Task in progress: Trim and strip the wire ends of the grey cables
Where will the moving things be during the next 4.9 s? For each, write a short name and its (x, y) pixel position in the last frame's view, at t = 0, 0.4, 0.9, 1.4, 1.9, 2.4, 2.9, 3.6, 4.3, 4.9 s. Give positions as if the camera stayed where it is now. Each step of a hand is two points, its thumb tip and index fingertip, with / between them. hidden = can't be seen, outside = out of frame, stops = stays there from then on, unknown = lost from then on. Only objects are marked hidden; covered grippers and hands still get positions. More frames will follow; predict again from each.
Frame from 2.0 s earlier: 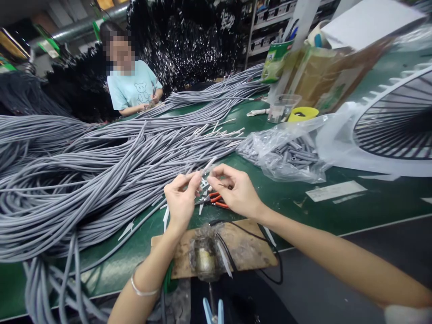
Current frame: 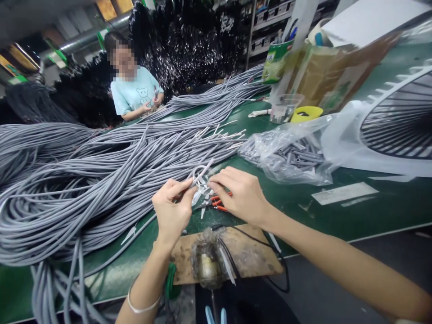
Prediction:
grey cable: (196, 181) (202, 184) (204, 185) (210, 185) (208, 185) (202, 178) (198, 193) (198, 201) (194, 180) (200, 179)
thin dark metal pick: hidden hidden hidden hidden hidden hidden hidden (226, 201) (224, 187) (241, 171)
left hand: (194, 186)/(196, 180) (196, 188)/(203, 182) (199, 189)/(206, 184) (203, 192)/(214, 187) (214, 190)/(189, 199) (209, 181)/(207, 177) (193, 177)/(196, 186) (182, 172)/(190, 184) (207, 183)/(207, 180) (204, 182)/(208, 182)
right hand: (210, 182)/(210, 187) (213, 182)/(214, 187) (214, 183)/(214, 187) (216, 175)/(217, 183) (216, 183)/(213, 166) (206, 186)/(211, 186) (210, 179)/(216, 184) (207, 189)/(208, 197) (211, 185)/(209, 192) (219, 166)/(217, 170)

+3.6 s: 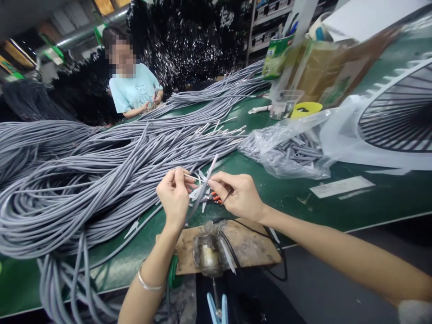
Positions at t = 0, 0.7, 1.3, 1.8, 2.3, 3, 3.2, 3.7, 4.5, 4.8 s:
grey cable: (200, 194) (196, 174) (201, 173) (213, 188) (213, 188) (200, 185) (203, 185) (205, 185) (213, 182) (211, 187)
thin dark metal pick: (227, 193) (225, 181) (242, 164) (242, 167) (255, 196) (246, 161) (244, 164) (242, 170) (238, 177) (237, 173)
left hand: (184, 166)/(192, 178) (209, 175)/(208, 174) (206, 175)/(209, 175) (218, 194)/(215, 203) (221, 198)/(217, 181) (204, 188)/(198, 188) (203, 190)/(198, 190) (206, 190)/(202, 190) (205, 194)/(220, 193) (212, 199)/(197, 213)
right hand: (209, 182)/(209, 190) (212, 179)/(210, 186) (221, 160)/(218, 164) (217, 162)/(225, 175) (233, 181)/(224, 186) (225, 169)/(233, 164) (219, 179)/(223, 184) (216, 182)/(220, 187) (219, 171)/(224, 180) (252, 131)/(252, 149)

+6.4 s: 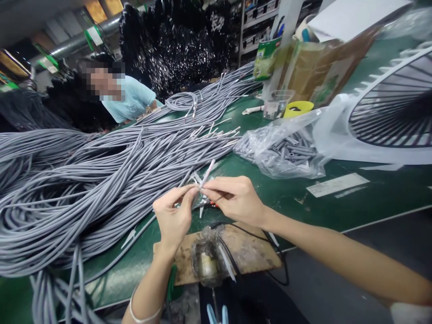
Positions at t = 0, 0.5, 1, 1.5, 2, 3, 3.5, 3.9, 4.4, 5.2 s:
grey cable: (200, 186) (190, 211) (200, 190) (184, 185) (201, 190) (195, 191) (199, 198) (198, 203) (197, 196) (194, 193)
thin dark metal pick: (224, 193) (219, 192) (223, 191) (217, 188) (223, 186) (237, 183) (233, 187) (232, 188) (232, 190) (226, 179)
left hand: (195, 188)/(198, 188) (171, 178)/(175, 184) (205, 193)/(208, 195) (188, 185)/(195, 195) (201, 189)/(201, 212) (203, 189)/(208, 191) (201, 197)/(210, 191) (200, 199)/(208, 194) (202, 191)/(208, 193) (201, 188)/(206, 198)
right hand: (204, 189)/(200, 195) (205, 191)/(202, 197) (209, 190)/(203, 194) (201, 190)/(202, 196) (217, 170)/(217, 178) (214, 182)/(211, 192) (211, 186)/(219, 196) (202, 191)/(215, 203) (211, 185)/(212, 195) (211, 181)/(203, 183)

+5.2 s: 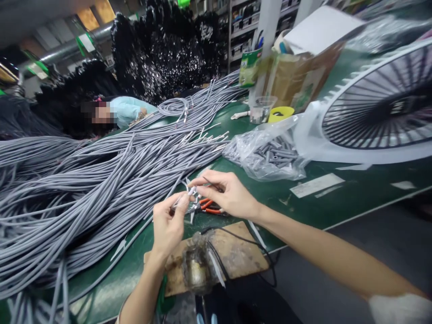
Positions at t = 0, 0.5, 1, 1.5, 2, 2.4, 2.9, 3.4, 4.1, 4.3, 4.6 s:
grey cable: (182, 200) (187, 195) (187, 198) (181, 197) (184, 197) (187, 197) (186, 208) (181, 201) (187, 200) (188, 202) (192, 200)
thin dark metal pick: (212, 184) (214, 186) (214, 191) (211, 194) (211, 192) (211, 191) (210, 189) (213, 185) (209, 198) hidden hidden
left hand: (188, 195)/(195, 204) (191, 194)/(199, 202) (191, 195)/(197, 200) (187, 190)/(188, 202) (190, 193)/(198, 200) (191, 193)/(199, 203) (194, 205)/(200, 208) (181, 196)/(191, 205) (189, 197)/(194, 202) (187, 203)/(193, 208) (190, 206)/(196, 214)
right hand: (197, 187)/(191, 189) (200, 187)/(194, 191) (201, 192)/(199, 197) (195, 189)/(203, 203) (194, 185)/(206, 200) (197, 187)/(195, 186) (194, 201)/(203, 205) (198, 189)/(202, 199) (196, 197)/(193, 206) (197, 195)/(196, 203) (199, 197)/(202, 207)

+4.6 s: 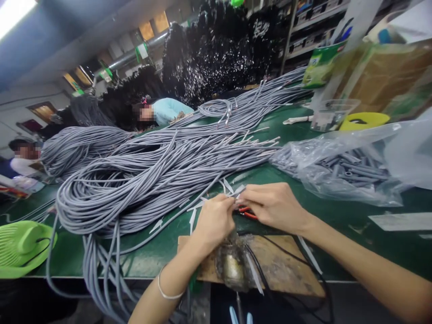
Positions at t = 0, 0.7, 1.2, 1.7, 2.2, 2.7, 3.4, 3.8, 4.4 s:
grey cable: (234, 196) (227, 187) (210, 197) (208, 199) (218, 205) (230, 209) (234, 211) (233, 195) (228, 201)
black snips: hidden hidden hidden (244, 203) (246, 187) (251, 194) (272, 189) (271, 187) (269, 186)
left hand: (230, 202)/(234, 211) (224, 187)/(227, 199) (227, 188)/(224, 179) (228, 188)/(217, 189) (230, 199)/(228, 209) (240, 205)/(239, 218) (234, 203)/(248, 208) (243, 196)/(242, 201) (217, 176)/(214, 190)
right hand: (244, 194)/(244, 205) (229, 188)/(236, 196) (253, 203)/(242, 201) (252, 208)/(251, 207) (250, 185)/(239, 186) (245, 194)/(240, 196) (249, 184)/(250, 198) (245, 188)/(264, 203) (245, 186)/(255, 198)

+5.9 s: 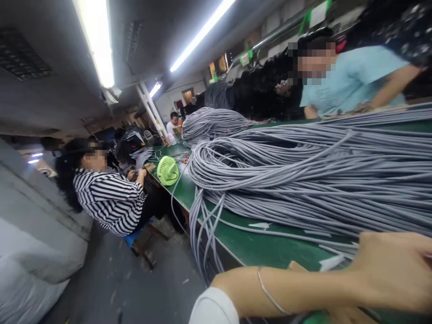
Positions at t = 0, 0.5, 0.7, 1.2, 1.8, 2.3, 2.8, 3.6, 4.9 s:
grey cable: hidden hidden hidden outside outside outside outside outside (333, 293)

